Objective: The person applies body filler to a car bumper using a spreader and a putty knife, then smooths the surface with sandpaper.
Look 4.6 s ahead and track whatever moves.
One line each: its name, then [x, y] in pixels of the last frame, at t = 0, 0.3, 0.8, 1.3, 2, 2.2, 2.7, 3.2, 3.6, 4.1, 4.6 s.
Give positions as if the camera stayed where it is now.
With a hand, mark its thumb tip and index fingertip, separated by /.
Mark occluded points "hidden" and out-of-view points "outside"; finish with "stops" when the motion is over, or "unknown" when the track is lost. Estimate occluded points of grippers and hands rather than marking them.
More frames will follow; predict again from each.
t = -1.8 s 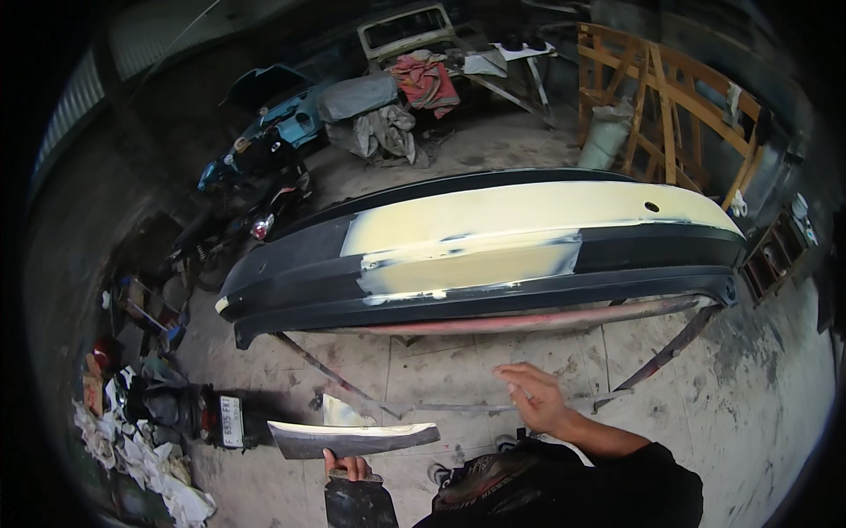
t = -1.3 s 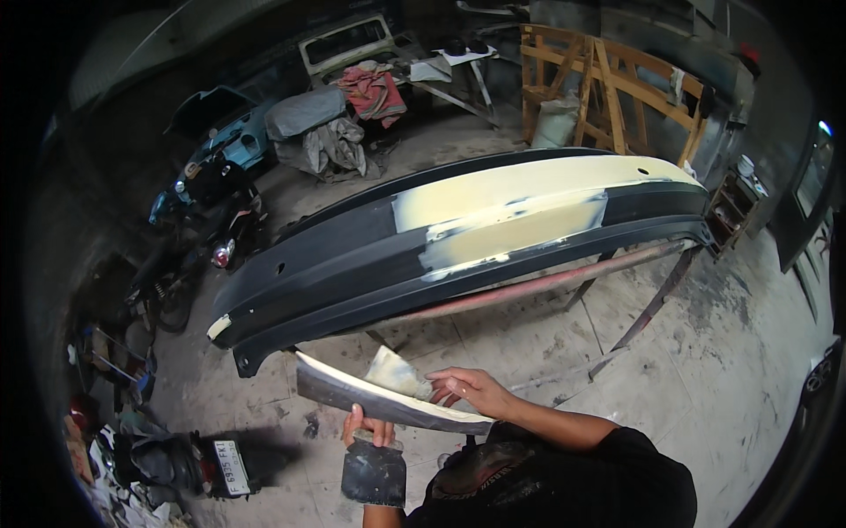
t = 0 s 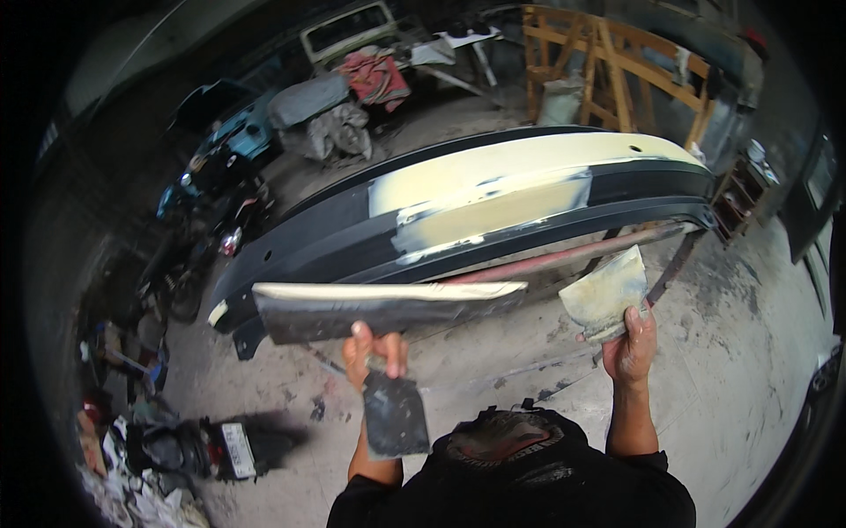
long tapered metal spreader: [370, 309] [420, 290] [478, 281] [477, 334] [366, 338] [351, 327] [346, 350] [350, 347] [349, 346] [346, 351] [344, 352]
filler-coated pale putty knife: [605, 294] [567, 294] [547, 281] [553, 288] [585, 293] [574, 283] [540, 253] [526, 237] [434, 237] [401, 252] [411, 234]
dark metal putty knife: [395, 413] [453, 398] [514, 397] [468, 409] [373, 407] [339, 401] [338, 418] [346, 417] hidden hidden hidden
left hand: [347, 327]/[382, 324] [396, 307]/[430, 308] [506, 310]/[497, 337] [476, 343]/[462, 359] [373, 347]/[372, 365] [349, 334]/[353, 353] [340, 356]/[346, 365] [348, 355]/[351, 370] [345, 357]/[353, 367] [345, 359]/[348, 376] [343, 360]/[345, 379]
right hand: [634, 307]/[617, 281] [592, 301]/[578, 280] [572, 282]/[555, 266] [582, 285]/[562, 263] [628, 308]/[598, 279] [617, 303]/[592, 271] [580, 278]/[558, 243] [550, 271]/[535, 236] [435, 288]/[434, 242] [399, 301]/[399, 258] [407, 281]/[407, 235]

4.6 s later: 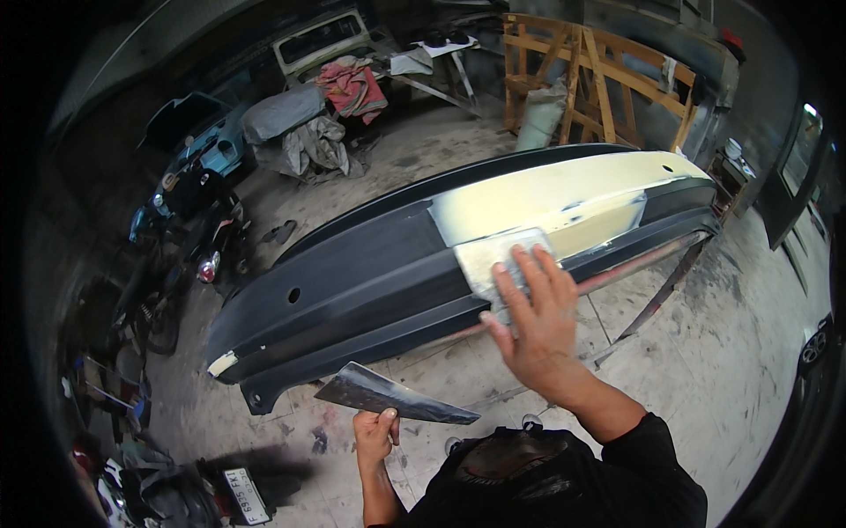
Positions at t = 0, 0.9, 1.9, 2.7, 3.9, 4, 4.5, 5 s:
long tapered metal spreader: [390, 397] [391, 398] [402, 396] hidden [384, 409] [382, 408] [382, 388] [515, 371]
filler-coated pale putty knife: [500, 265] [469, 277] [527, 254] [575, 234] [487, 272] [471, 276] [518, 320] [584, 416]
right hand: [492, 318]/[501, 269] [464, 331]/[471, 283] [519, 301]/[526, 260] [570, 279]/[578, 242] [481, 325]/[485, 285] [466, 328]/[469, 287] [543, 388]/[538, 332] [613, 447]/[591, 424]

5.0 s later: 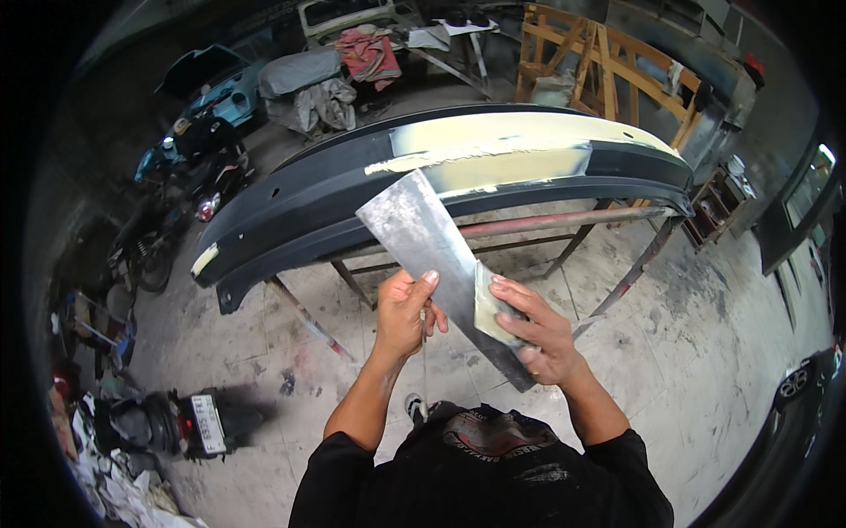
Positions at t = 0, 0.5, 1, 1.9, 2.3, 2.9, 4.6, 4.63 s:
long tapered metal spreader: [439, 264] [504, 317] [410, 335] [272, 407] [296, 419] [312, 409] outside outside
filler-coated pale putty knife: [493, 306] [565, 346] [544, 354] [401, 420] [381, 403] [353, 417] [261, 408] [260, 406]
dark metal putty knife: hidden [504, 418] [474, 438] [325, 414] [331, 416] [342, 400] [267, 430] [265, 428]
left hand: [432, 270]/[445, 276] [494, 323]/[502, 326] [423, 356]/[436, 359] [271, 415]/[282, 417] [298, 422]/[300, 418] [311, 411]/[313, 407] outside outside
right hand: [525, 350]/[499, 316] [578, 382]/[564, 352] [569, 360]/[564, 341] [413, 422]/[404, 398] [393, 414]/[382, 402] [374, 427]/[362, 414] [279, 422]/[272, 413] [277, 420]/[270, 411]

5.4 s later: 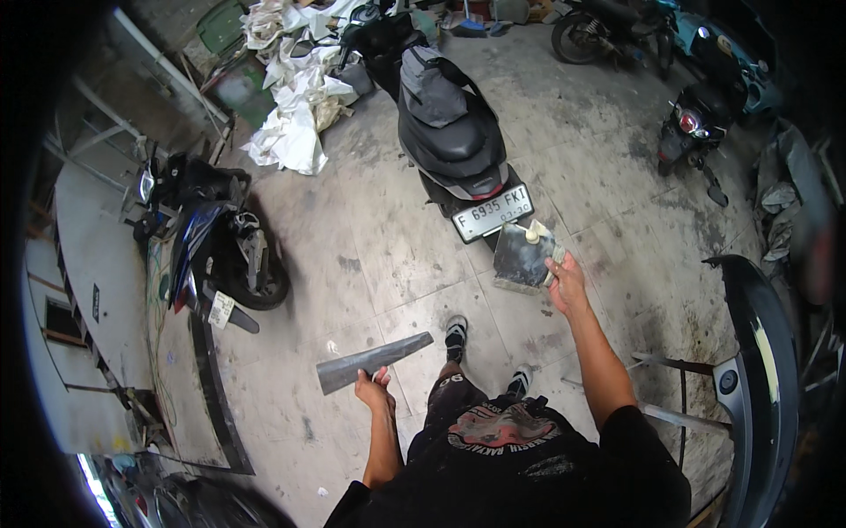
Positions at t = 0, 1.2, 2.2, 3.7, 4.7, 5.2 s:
long tapered metal spreader: [370, 362] [374, 278] [520, 337] outside hidden hidden
dark metal putty knife: [524, 256] [491, 318] [552, 477] [572, 430] stops
left hand: [359, 366]/[367, 366] [361, 275]/[369, 279] [516, 330]/[512, 330] outside unknown
right hand: [548, 259]/[547, 241] [513, 318]/[519, 299] [550, 489]/[551, 490] outside unknown

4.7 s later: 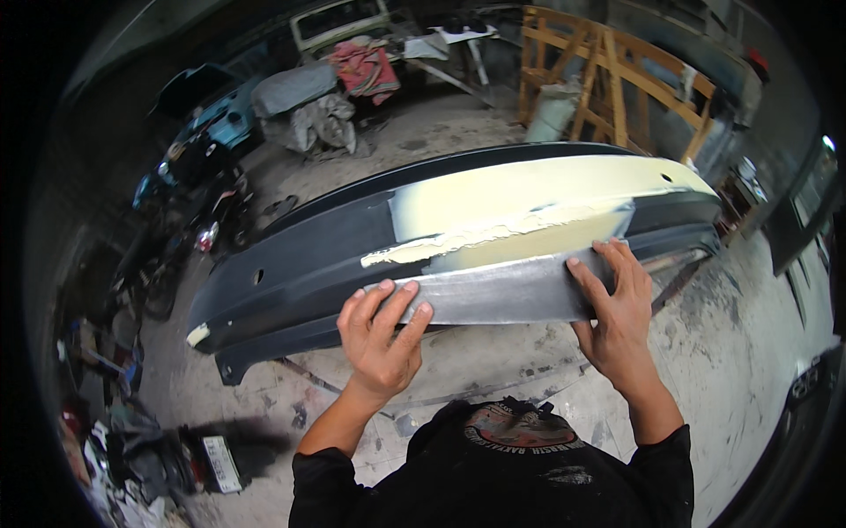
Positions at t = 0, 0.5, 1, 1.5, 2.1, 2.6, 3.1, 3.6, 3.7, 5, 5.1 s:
long tapered metal spreader: [489, 292] [482, 273] [474, 255] [477, 273] [473, 247] [484, 278] [477, 245] [472, 244] [474, 247] [468, 273] [467, 269]
left hand: [410, 318]/[425, 306] [402, 303]/[411, 286] [390, 287]/[398, 272] [394, 304]/[406, 287] [389, 278]/[400, 260] [400, 309]/[412, 293] [390, 279]/[402, 263] [389, 275]/[401, 260] [389, 278]/[401, 262] [387, 304]/[398, 288] [385, 300]/[395, 282]
right hand: [589, 311]/[574, 264] [572, 291]/[556, 254] [556, 277]/[538, 239] [567, 292]/[548, 251] [560, 268]/[541, 226] [567, 294]/[549, 257] [564, 269]/[547, 228] [557, 267]/[540, 225] [559, 271]/[540, 228] [563, 274]/[536, 253] [567, 269]/[536, 248]

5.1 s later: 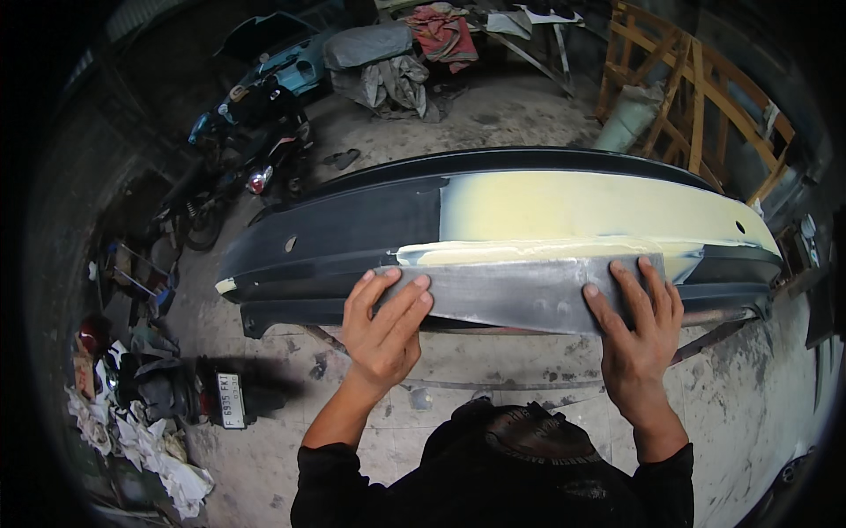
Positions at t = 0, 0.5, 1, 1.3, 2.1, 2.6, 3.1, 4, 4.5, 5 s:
long tapered metal spreader: [509, 294] [515, 281] [516, 270] [517, 296] [517, 267] [516, 282] [520, 304] [603, 309] [672, 311] [689, 313]
left hand: [413, 307]/[427, 293] [410, 298]/[430, 282] [416, 288]/[437, 273] [417, 311]/[438, 295] [420, 285]/[438, 271] [420, 297]/[437, 285] [421, 317]/[439, 308] [501, 319]/[527, 313] [590, 323]/[609, 318] [619, 342]/[643, 329]
right hand: [616, 318]/[591, 288] [621, 313]/[594, 279] [617, 306]/[590, 269] [615, 324]/[591, 292] [618, 302]/[590, 267] [617, 314]/[589, 281] [612, 336]/[589, 306] [664, 344]/[659, 318] [689, 339]/[690, 313] [734, 324]/[727, 305]

